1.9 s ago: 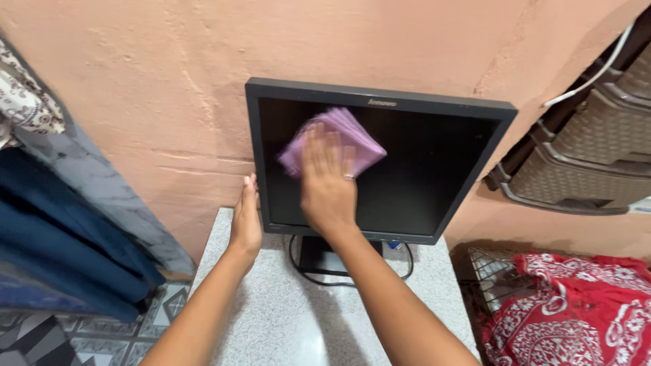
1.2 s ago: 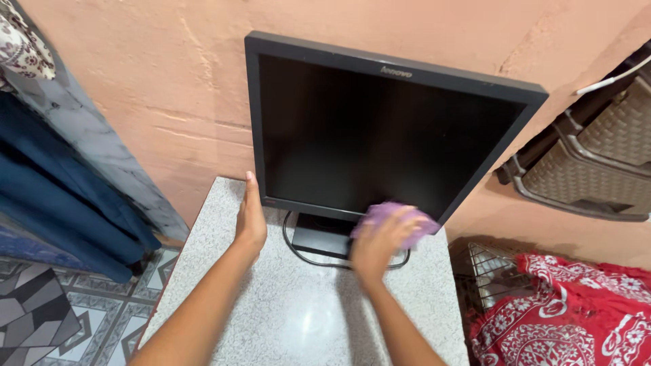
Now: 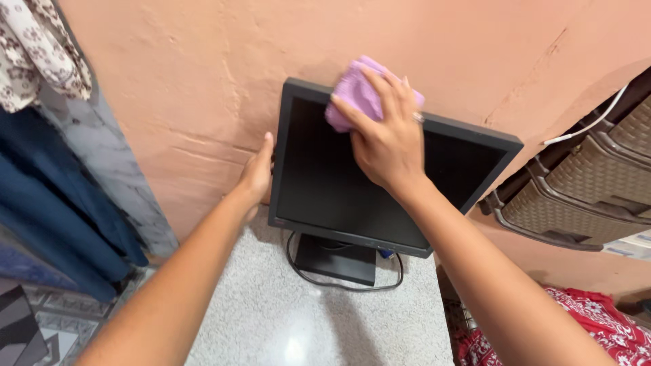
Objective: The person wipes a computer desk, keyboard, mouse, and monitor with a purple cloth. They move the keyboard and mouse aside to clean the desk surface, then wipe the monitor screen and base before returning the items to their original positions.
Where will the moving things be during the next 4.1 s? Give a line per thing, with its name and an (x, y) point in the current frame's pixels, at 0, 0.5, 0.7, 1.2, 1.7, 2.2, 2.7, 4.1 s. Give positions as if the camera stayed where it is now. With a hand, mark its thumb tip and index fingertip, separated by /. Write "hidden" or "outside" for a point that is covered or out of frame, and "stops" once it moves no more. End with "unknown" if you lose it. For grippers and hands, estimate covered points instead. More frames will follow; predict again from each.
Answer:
purple cleaning cloth: (370, 94) (299, 167) (313, 108) (294, 196) (379, 239) (421, 253) (325, 254) (317, 338)
left hand: (269, 134)/(287, 142) (194, 169)/(218, 173) (212, 172)/(230, 176) (239, 202)/(241, 193) (266, 215)/(263, 201) (291, 231)/(258, 212) (291, 277)/(285, 247) (279, 304)/(277, 283)
right hand: (362, 130)/(341, 101) (293, 202)/(274, 188) (280, 150)/(282, 124) (284, 225)/(270, 209) (382, 272)/(382, 269) (414, 281)/(431, 238) (325, 273)/(316, 249) outside/(305, 348)

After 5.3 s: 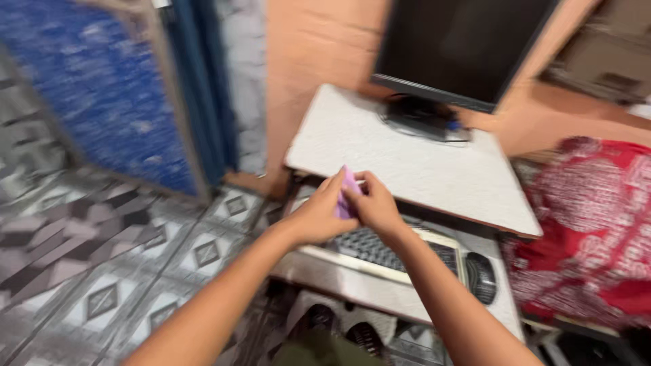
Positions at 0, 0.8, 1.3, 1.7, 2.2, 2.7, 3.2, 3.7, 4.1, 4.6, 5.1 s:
purple cleaning cloth: (347, 193) (136, 280) outside outside outside outside hidden hidden hidden hidden hidden
left hand: (355, 224)/(346, 170) (142, 309)/(110, 277) outside outside outside (179, 284)/(179, 259) (371, 275)/(391, 255) (378, 282)/(420, 265) (371, 292)/(416, 269) (400, 300)/(409, 258) (398, 264)/(395, 259)
right hand: (347, 188)/(348, 183) (125, 300)/(121, 291) outside outside outside/(56, 346) (224, 281)/(209, 253) (442, 305)/(436, 263) (468, 330)/(447, 275) (478, 328)/(451, 280) (444, 310)/(451, 275) (431, 284)/(434, 283)

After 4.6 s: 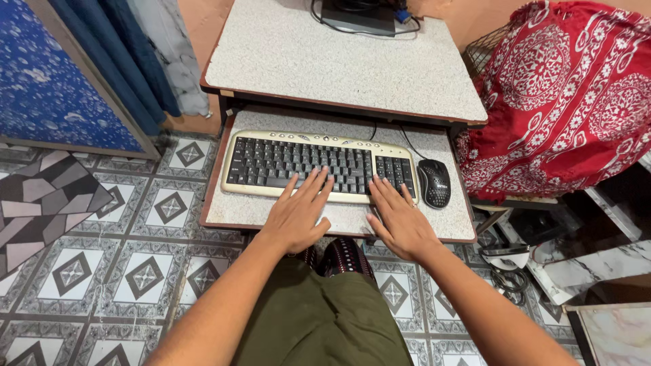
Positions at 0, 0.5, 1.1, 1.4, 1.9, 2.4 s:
left hand: (328, 220)/(329, 177) (319, 186)/(319, 182) (318, 105)/(320, 79) (328, 85)/(320, 54) (337, 71)/(332, 41) (342, 66)/(336, 37)
right hand: (370, 217)/(373, 182) (356, 196)/(361, 195) (328, 100)/(331, 73) (342, 86)/(349, 54) (358, 76)/(362, 45) (357, 63)/(364, 35)

